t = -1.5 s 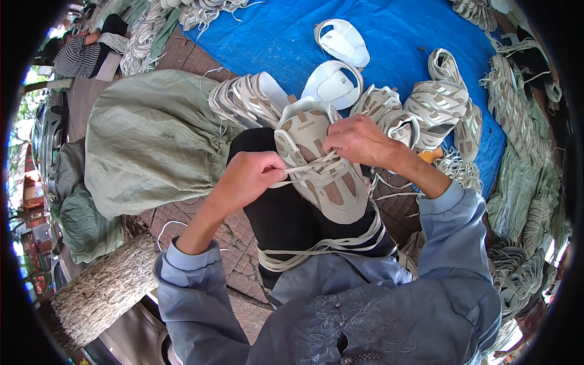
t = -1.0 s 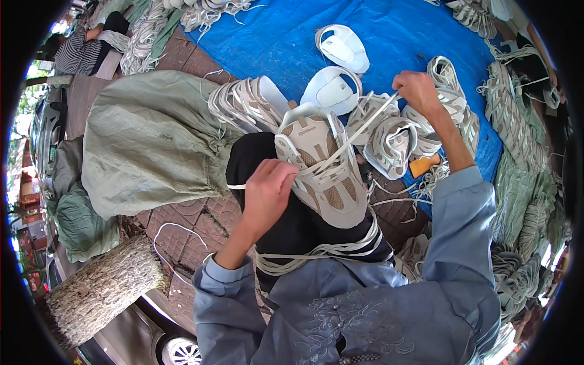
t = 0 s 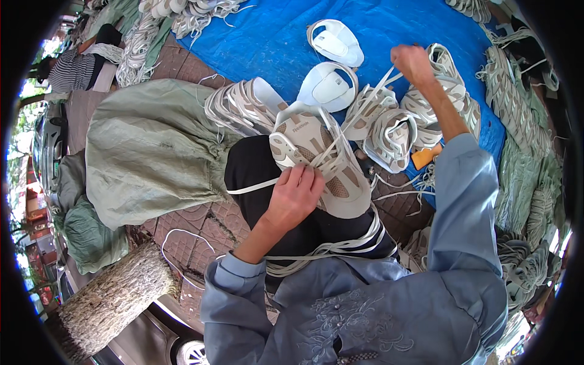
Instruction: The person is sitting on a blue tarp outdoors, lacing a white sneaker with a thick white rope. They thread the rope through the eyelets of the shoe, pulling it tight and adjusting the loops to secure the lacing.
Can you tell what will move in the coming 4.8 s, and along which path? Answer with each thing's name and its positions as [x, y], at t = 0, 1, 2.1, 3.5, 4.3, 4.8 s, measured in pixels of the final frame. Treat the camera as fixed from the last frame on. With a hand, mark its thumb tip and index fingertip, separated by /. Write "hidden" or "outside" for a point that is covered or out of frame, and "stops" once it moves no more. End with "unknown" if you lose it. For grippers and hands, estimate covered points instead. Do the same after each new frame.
white and beige sneaker upper: [321, 162] [316, 174] [318, 170] [317, 169] [320, 168] [349, 162]
flat white shoelace: [327, 159] [314, 176] [315, 169] [318, 172] [320, 182] [352, 175]
left hand: [312, 186]/[316, 172] [291, 162]/[290, 161] [295, 165]/[295, 161] [233, 188]/[231, 185] [208, 227]/[204, 219] [89, 226]/[90, 222]
right hand: [394, 57]/[396, 60] [341, 179]/[325, 171] [339, 161]/[334, 160] [368, 130]/[362, 127] [423, 72]/[420, 82] unknown

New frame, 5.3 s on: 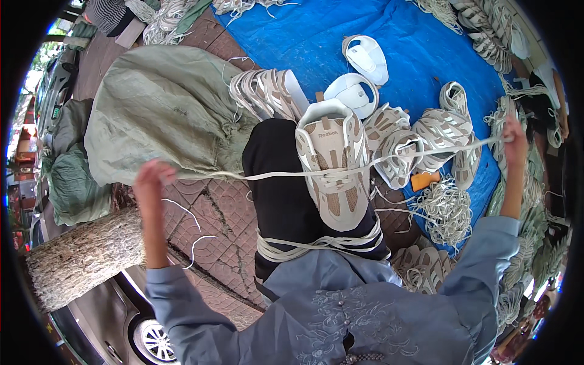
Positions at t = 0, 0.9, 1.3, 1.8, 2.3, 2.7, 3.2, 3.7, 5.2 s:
flat white shoelace: [335, 173] [326, 182] [327, 182] [345, 178] [345, 174] [346, 173] [349, 172] [321, 169] [336, 163]
left hand: [158, 167]/[161, 158] [312, 187]/[315, 175] [317, 179]/[313, 180] [335, 166]/[333, 166] [335, 157]/[337, 157] [345, 161]/[347, 161] [336, 162]/[333, 162] [289, 145]/[295, 144] [303, 162]/[309, 148]
right hand: [511, 125]/[507, 114] [323, 186]/[325, 187] [332, 185]/[333, 182] [359, 172]/[361, 171] [359, 170]/[366, 172] [355, 167]/[360, 166] [355, 169]/[361, 165] [332, 170]/[324, 169] [380, 139]/[376, 138]

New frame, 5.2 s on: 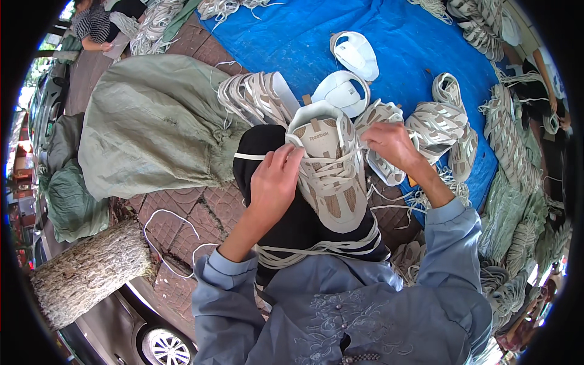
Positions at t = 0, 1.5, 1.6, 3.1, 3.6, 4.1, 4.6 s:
flat white shoelace: [328, 166] [327, 168] [325, 169] [326, 169] [318, 174] [316, 177] [319, 184]
left hand: [295, 168]/[300, 153] [248, 180]/[246, 177] [252, 189]/[249, 192] [93, 209]/[95, 204] [295, 166]/[294, 163] [302, 178]/[301, 174] [304, 185]/[303, 180]
right hand: [371, 139]/[367, 138] [448, 118]/[449, 116] [453, 114]/[456, 113] [517, 102]/[514, 97] [322, 169]/[319, 168] [322, 175]/[319, 175] [319, 186]/[317, 185]

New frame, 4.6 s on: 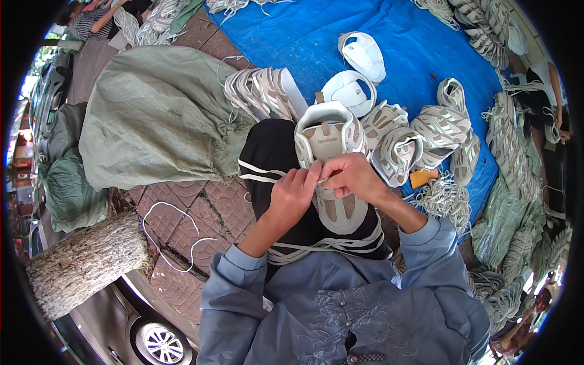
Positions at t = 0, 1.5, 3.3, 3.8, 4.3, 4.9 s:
flat white shoelace: [325, 182] [341, 175] [330, 161] [334, 169] [332, 170] [335, 162]
left hand: [310, 182]/[310, 176] [333, 157]/[332, 156] [129, 158]/[131, 155] [322, 174]/[320, 170] [313, 173]/[313, 168] [307, 160]/[313, 151]
right hand: [325, 183]/[323, 182] [354, 169]/[355, 166] [477, 102]/[474, 101] [343, 156]/[337, 154] [340, 159]/[329, 151] [379, 155]/[372, 149]

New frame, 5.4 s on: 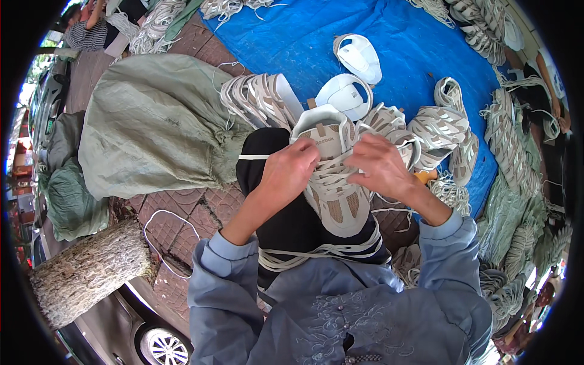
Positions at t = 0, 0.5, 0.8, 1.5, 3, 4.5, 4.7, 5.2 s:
flat white shoelace: [330, 172] [324, 175] [333, 172] [332, 176] [330, 176] [331, 184] stops
left hand: [313, 162]/[314, 159] [247, 175]/[253, 167] [264, 137]/[268, 129] [341, 142]/[340, 129] [207, 142]/[213, 136] [316, 172]/[322, 160] stops
right hand: [355, 176]/[352, 165] [365, 157]/[363, 146] [365, 155]/[362, 152] [366, 111]/[360, 99] [369, 155]/[365, 151] [342, 166]/[345, 163] [338, 165]/[340, 162] [335, 165]/[337, 161]

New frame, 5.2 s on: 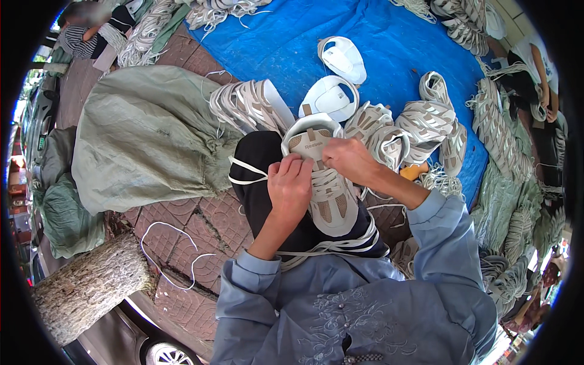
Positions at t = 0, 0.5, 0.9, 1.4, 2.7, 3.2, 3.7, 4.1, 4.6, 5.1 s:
flat white shoelace: [325, 179] [325, 178] [325, 178] [325, 177] [319, 180] [296, 171] [299, 173] [297, 170] [317, 180] [324, 177]
left hand: [307, 170]/[310, 161] [309, 172]/[312, 161] [308, 171]/[311, 162] [309, 171]/[312, 162] [305, 168]/[305, 164] [270, 154]/[274, 152] [285, 152]/[286, 148] [283, 159]/[284, 156] [281, 161]/[283, 157] [309, 158]/[310, 155]
right hand: [326, 163]/[328, 159] [333, 163]/[333, 159] [335, 159]/[338, 159] [334, 161]/[334, 159] [322, 166]/[319, 159] [310, 173]/[311, 168] [312, 177]/[310, 174] [314, 172]/[313, 169] [312, 164]/[307, 159] [334, 164]/[332, 161]

